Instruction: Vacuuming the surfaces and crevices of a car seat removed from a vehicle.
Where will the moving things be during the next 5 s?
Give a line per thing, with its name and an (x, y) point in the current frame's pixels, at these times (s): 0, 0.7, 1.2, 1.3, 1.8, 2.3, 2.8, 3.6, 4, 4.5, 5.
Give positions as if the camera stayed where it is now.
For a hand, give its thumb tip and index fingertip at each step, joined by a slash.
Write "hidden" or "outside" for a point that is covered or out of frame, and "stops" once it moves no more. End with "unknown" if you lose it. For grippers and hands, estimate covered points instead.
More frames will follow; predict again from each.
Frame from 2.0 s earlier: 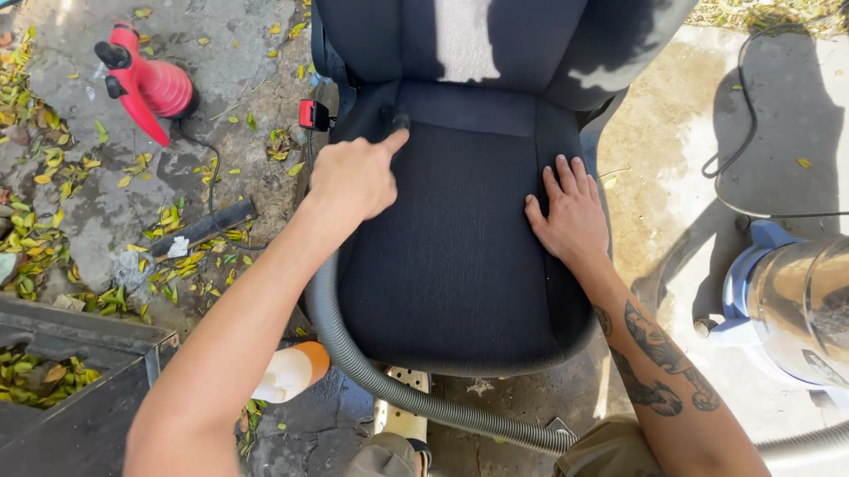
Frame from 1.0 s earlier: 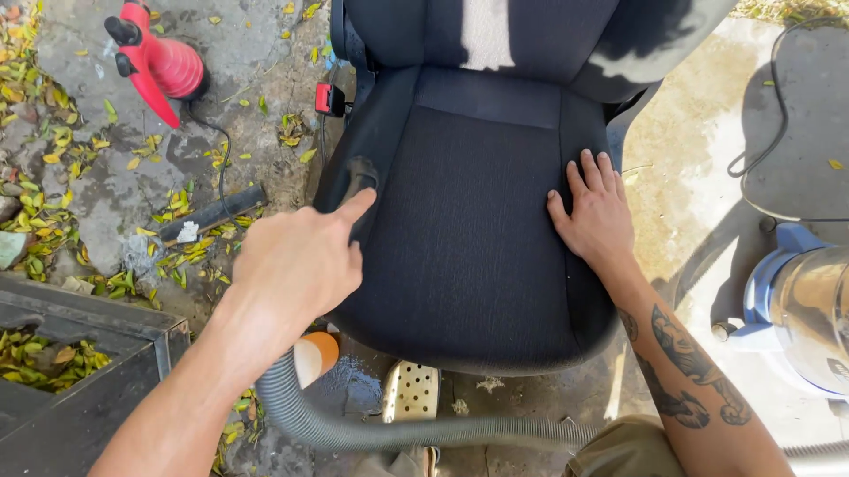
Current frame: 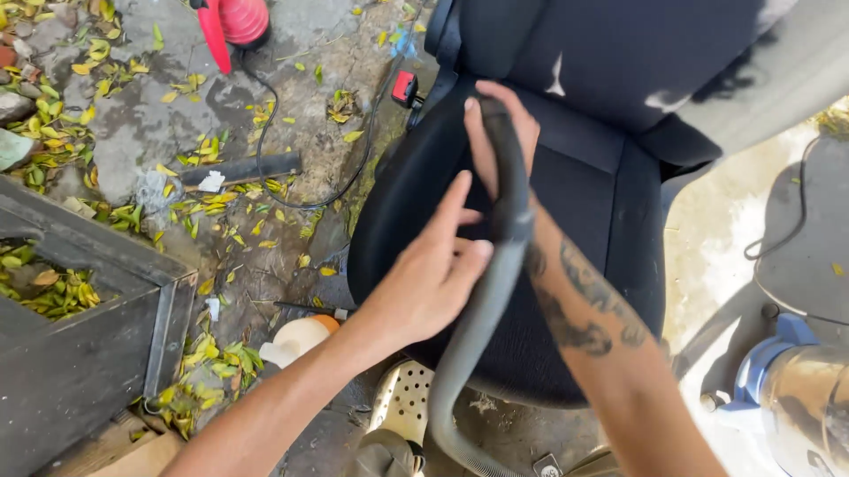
gray ribbed vacuum hose with black nozzle: (491, 294) (631, 167) (618, 138) (597, 133) (634, 145) (605, 189) (599, 173) (578, 311) (576, 335) (599, 314) (591, 308)
left hand: (479, 254)/(461, 185) (373, 233)/(396, 198) (361, 231)/(383, 206) (359, 234)/(379, 205) (331, 226)/(349, 204) (323, 225)/(336, 205) (288, 239)/(294, 205) (295, 244)/(299, 222) (339, 248)/(366, 232) (400, 268)/(420, 224) (462, 253)/(487, 230)
right hand: (471, 108)/(480, 91) (437, 123)/(423, 113) (426, 113)/(418, 102) (440, 88)/(431, 84) (429, 127)/(420, 114) (395, 182)/(379, 171) (382, 207)/(372, 201) (379, 274)/(365, 271) (375, 280)/(354, 256) (410, 267)/(405, 267) (373, 299)/(356, 282)

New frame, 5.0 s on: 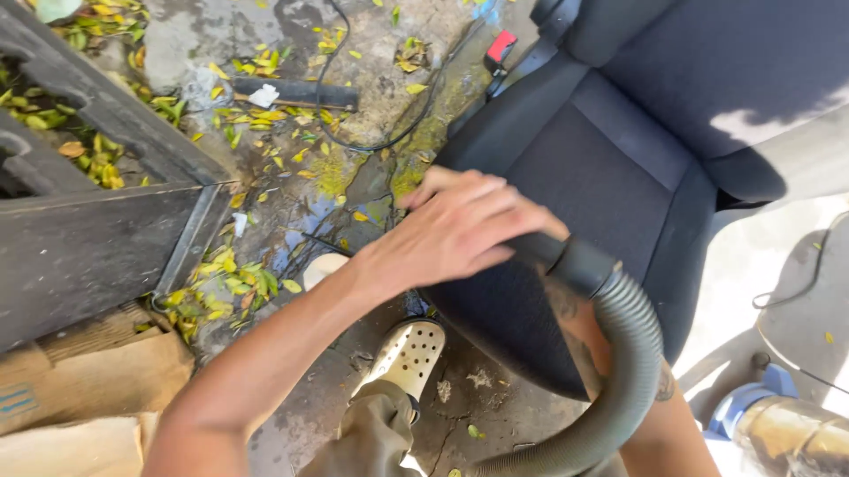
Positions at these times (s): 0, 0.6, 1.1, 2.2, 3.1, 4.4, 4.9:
gray ribbed vacuum hose with black nozzle: (634, 338) (617, 294) (635, 319) (608, 362) (606, 368) (544, 428) (521, 439)
left hand: (515, 241)/(558, 227) (530, 200)/(544, 150) (320, 127)/(347, 125) (389, 179)/(399, 164) (385, 176)/(392, 165) stops
right hand: (411, 256)/(394, 233) (446, 185)/(454, 162) (457, 195)/(459, 168) (450, 208)/(451, 185) (418, 245)/(417, 221) (459, 253)/(465, 227) (454, 253)/(459, 225)

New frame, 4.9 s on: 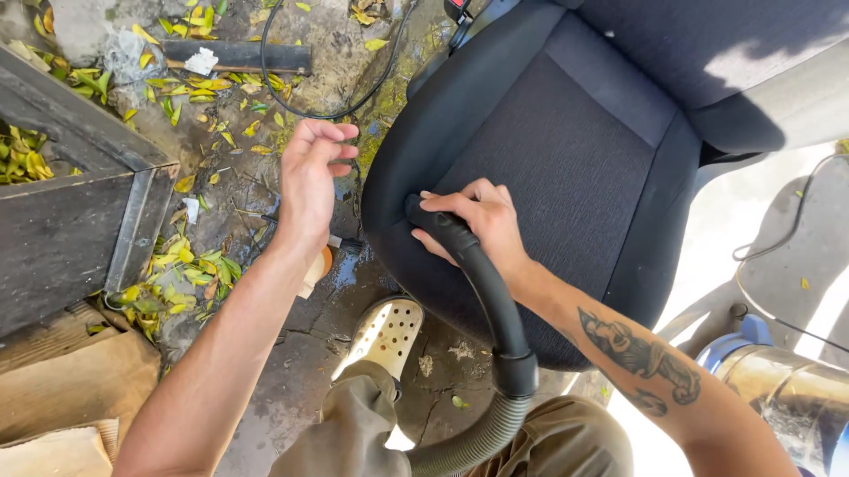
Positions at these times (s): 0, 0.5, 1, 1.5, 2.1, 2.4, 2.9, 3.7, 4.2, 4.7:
gray ribbed vacuum hose with black nozzle: (504, 417) (515, 398) (512, 365) (523, 346) (529, 383) (526, 350) (550, 312) (549, 286) (500, 288) (444, 394)
left hand: (333, 146)/(342, 137) (330, 147)/(338, 140) (324, 153)/(331, 144) (319, 149)/(329, 143) (316, 154)/(320, 146) (315, 150)/(325, 144) (307, 150)/(315, 142) (296, 143)/(303, 131) (293, 142)/(297, 132) (290, 141)/(296, 131)
right hand: (420, 229)/(422, 199) (407, 226)/(411, 207) (416, 182)/(412, 165) (412, 155)/(411, 131) (409, 208)/(394, 183) (397, 167)/(381, 138) (389, 171)/(366, 156) (374, 213)/(343, 217) (374, 186)/(360, 190) (375, 267)/(361, 248)

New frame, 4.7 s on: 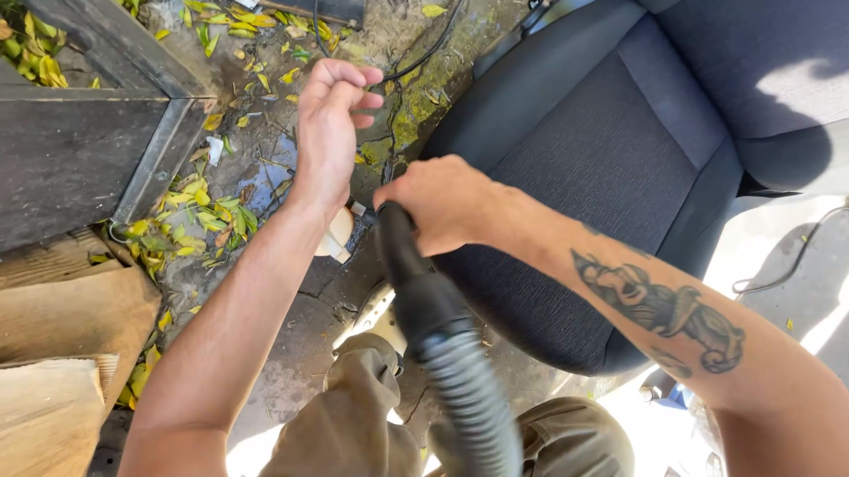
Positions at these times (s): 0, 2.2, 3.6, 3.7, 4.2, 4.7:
gray ribbed vacuum hose with black nozzle: (464, 384) hidden (481, 406) (472, 433) (729, 400) (483, 387)
left hand: (353, 94)/(363, 84) (379, 97)/(387, 88) (374, 102)/(382, 91) (373, 103)/(382, 93) (382, 115)/(392, 108) (592, 328)/(573, 223)

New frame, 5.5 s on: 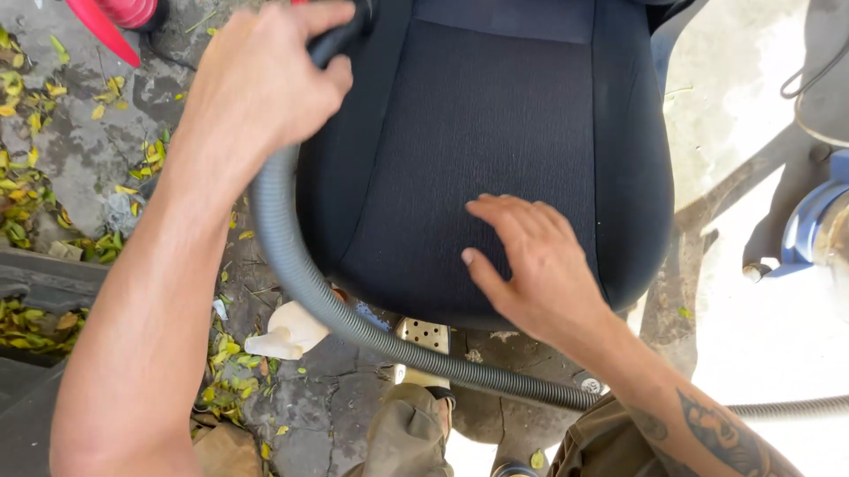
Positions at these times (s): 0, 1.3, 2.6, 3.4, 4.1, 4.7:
gray ribbed vacuum hose with black nozzle: (281, 245) (278, 262) (291, 276) (288, 233) (267, 297) (243, 367)
left hand: (329, 67)/(338, 19) (345, 70)/(359, 19) (343, 86)/(361, 55) (363, 18)/(335, 6) unknown
right hand: (475, 255)/(474, 208) (624, 173)/(664, 141) (624, 170)/(664, 135) (628, 166)/(671, 131) stops

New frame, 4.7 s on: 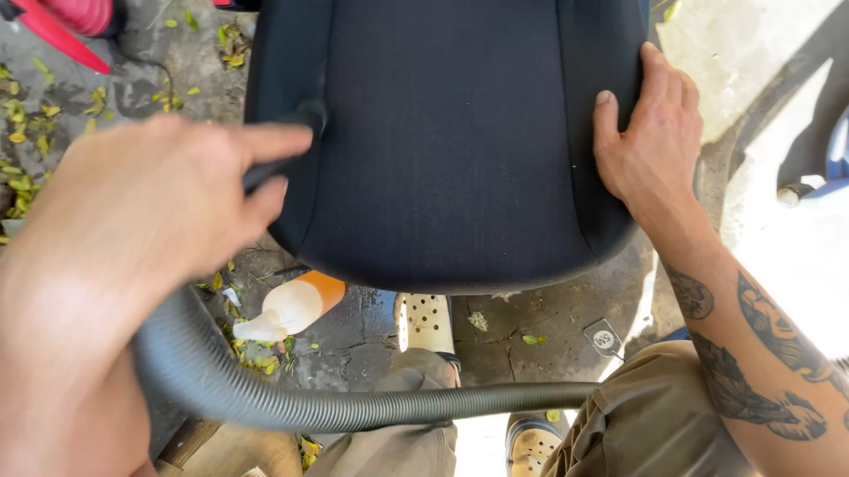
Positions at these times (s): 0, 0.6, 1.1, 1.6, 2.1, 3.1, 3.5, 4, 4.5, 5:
gray ribbed vacuum hose with black nozzle: (199, 378) (184, 377) (201, 377) (245, 290) (253, 315) (279, 295) (290, 280) (262, 273) (298, 309) (298, 283)
left hand: (249, 175)/(282, 134) (252, 164)/(278, 131) (254, 163)/(291, 120) (269, 119)/(294, 65) (270, 142)/(296, 96) (291, 100)/(311, 60) (263, 75)/(278, 30) (253, 88)/(270, 35) (308, 113)/(331, 82) (302, 96)/(324, 59)
right hand: (608, 98)/(650, 49) (604, 95)/(645, 44) (556, 120)/(573, 65) (483, 152)/(486, 94) (485, 152)/(485, 92) (492, 148)/(489, 90) stops

